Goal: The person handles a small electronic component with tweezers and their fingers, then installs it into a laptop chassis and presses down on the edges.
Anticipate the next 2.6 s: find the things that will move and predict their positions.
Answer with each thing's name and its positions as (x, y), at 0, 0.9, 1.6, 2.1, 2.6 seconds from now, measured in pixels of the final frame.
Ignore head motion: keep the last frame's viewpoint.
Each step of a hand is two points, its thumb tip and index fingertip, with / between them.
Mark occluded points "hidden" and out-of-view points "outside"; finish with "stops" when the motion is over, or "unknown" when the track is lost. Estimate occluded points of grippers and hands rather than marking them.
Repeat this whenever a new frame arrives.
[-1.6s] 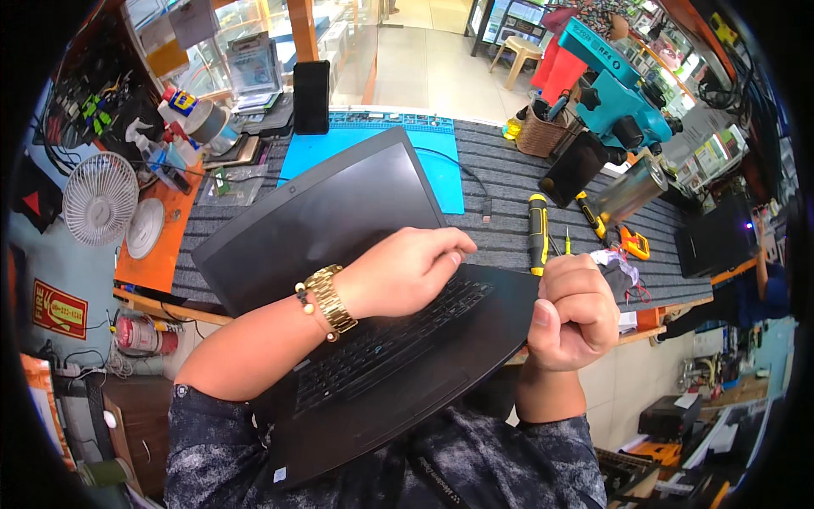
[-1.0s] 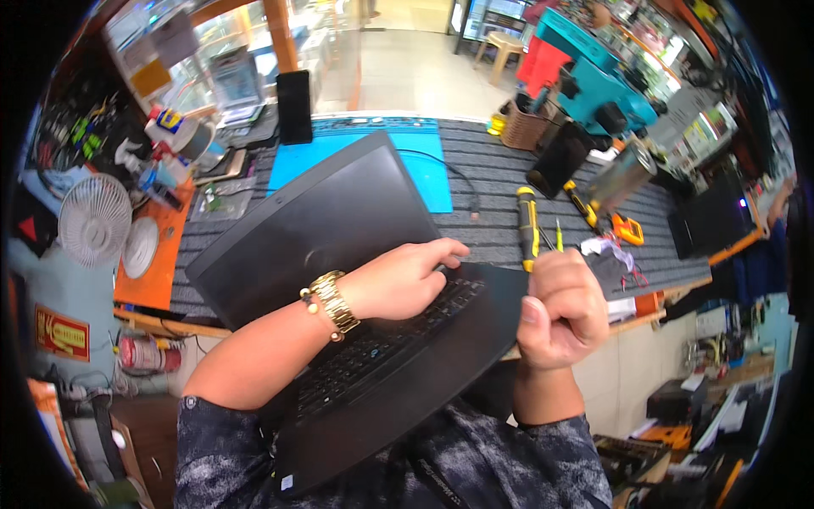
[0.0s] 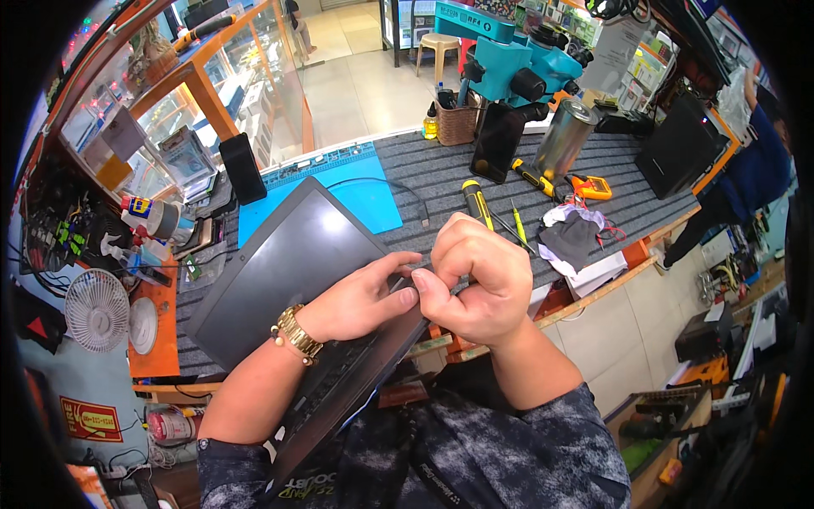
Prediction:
left hand: (416, 296)/(417, 258) (418, 300)/(415, 262) (407, 308)/(395, 263) (132, 350)/(139, 331) (187, 345)/(189, 342)

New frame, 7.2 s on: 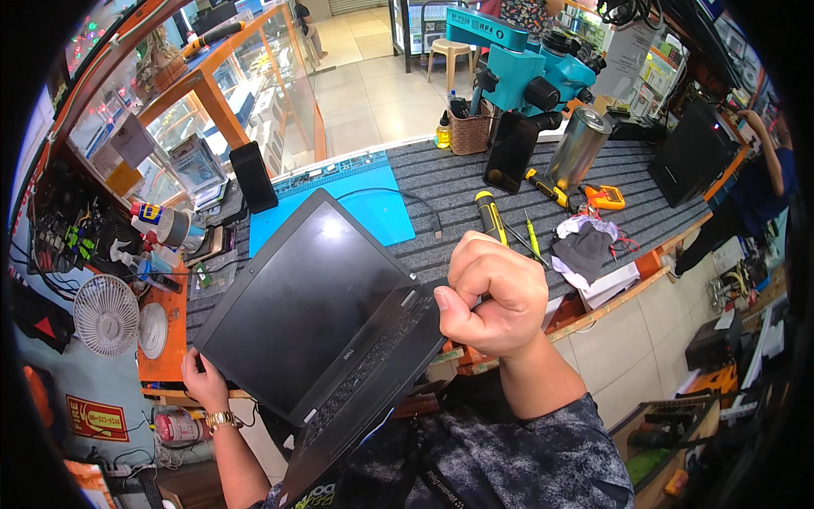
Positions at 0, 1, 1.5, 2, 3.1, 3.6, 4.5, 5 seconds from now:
black Dell laptop: (340, 347) (340, 347) (340, 347) (340, 347) (339, 347) (339, 347) (338, 349) (320, 352)

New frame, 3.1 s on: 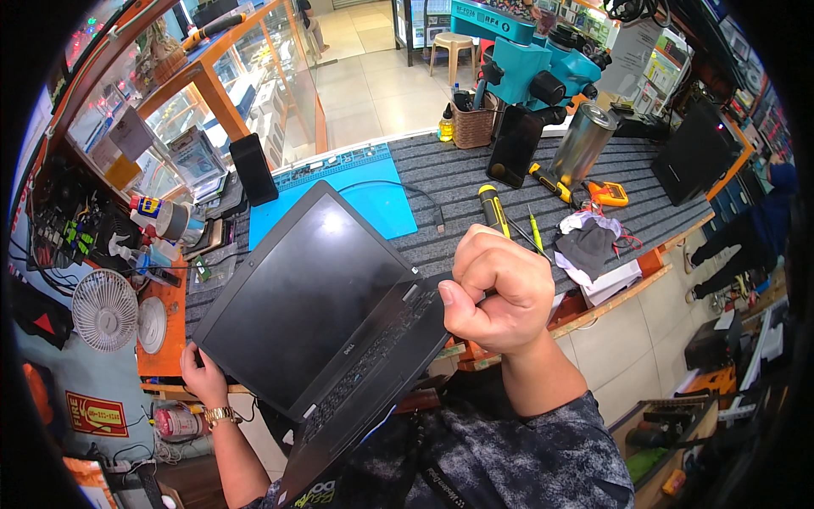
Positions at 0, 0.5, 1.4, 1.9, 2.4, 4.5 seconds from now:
black Dell laptop: (340, 342) (340, 342) (339, 345) (321, 347) (329, 347) (345, 344)
left hand: (203, 347)/(199, 345) (203, 347)/(199, 345) (145, 349)/(150, 331) (353, 302)/(376, 271) (403, 280)/(419, 260) (428, 323)/(424, 264)
right hand: (437, 285)/(472, 297) (437, 285)/(472, 296) (440, 285)/(475, 297) (448, 287)/(482, 300) (455, 288)/(485, 298) (446, 287)/(477, 300)

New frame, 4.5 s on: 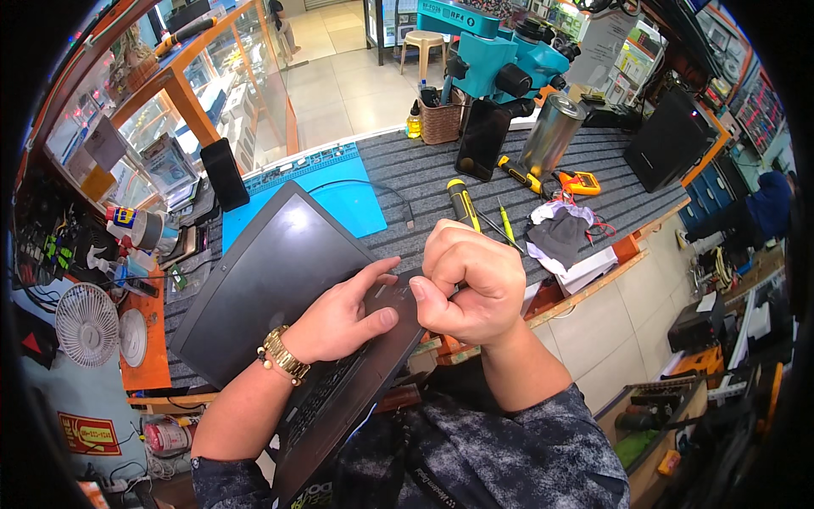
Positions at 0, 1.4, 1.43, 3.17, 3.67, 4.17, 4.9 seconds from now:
left hand: (400, 318)/(394, 260) (303, 319)/(321, 267) (280, 326)/(305, 269) (194, 364)/(190, 359) stops

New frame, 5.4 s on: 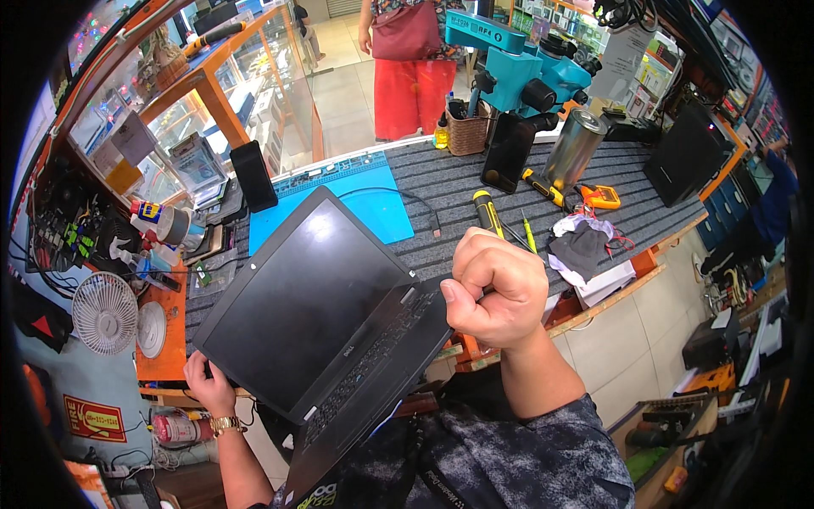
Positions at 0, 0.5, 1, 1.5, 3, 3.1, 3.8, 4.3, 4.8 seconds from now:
black Dell laptop: (340, 346) (339, 345) (339, 345) (337, 345) (329, 323) (338, 319) (324, 312) stops
black laptop charger cable: hidden hidden hidden hidden (331, 397) (340, 393) (330, 387) (103, 344) (209, 365)
left hand: (213, 360)/(208, 355) (213, 360)/(208, 354) (213, 360)/(208, 354) (212, 361)/(208, 356) (321, 418)/(311, 403) (327, 413)/(321, 399) (317, 412)/(319, 408) (58, 350)/(66, 343) (112, 328)/(112, 321)
right hand: (440, 285)/(473, 295) (440, 285)/(471, 296) (440, 284)/(473, 295) (439, 283)/(471, 293) (484, 224)/(471, 207) (495, 270)/(487, 256) (466, 315)/(475, 297) (453, 326)/(470, 308) (454, 321)/(465, 306)

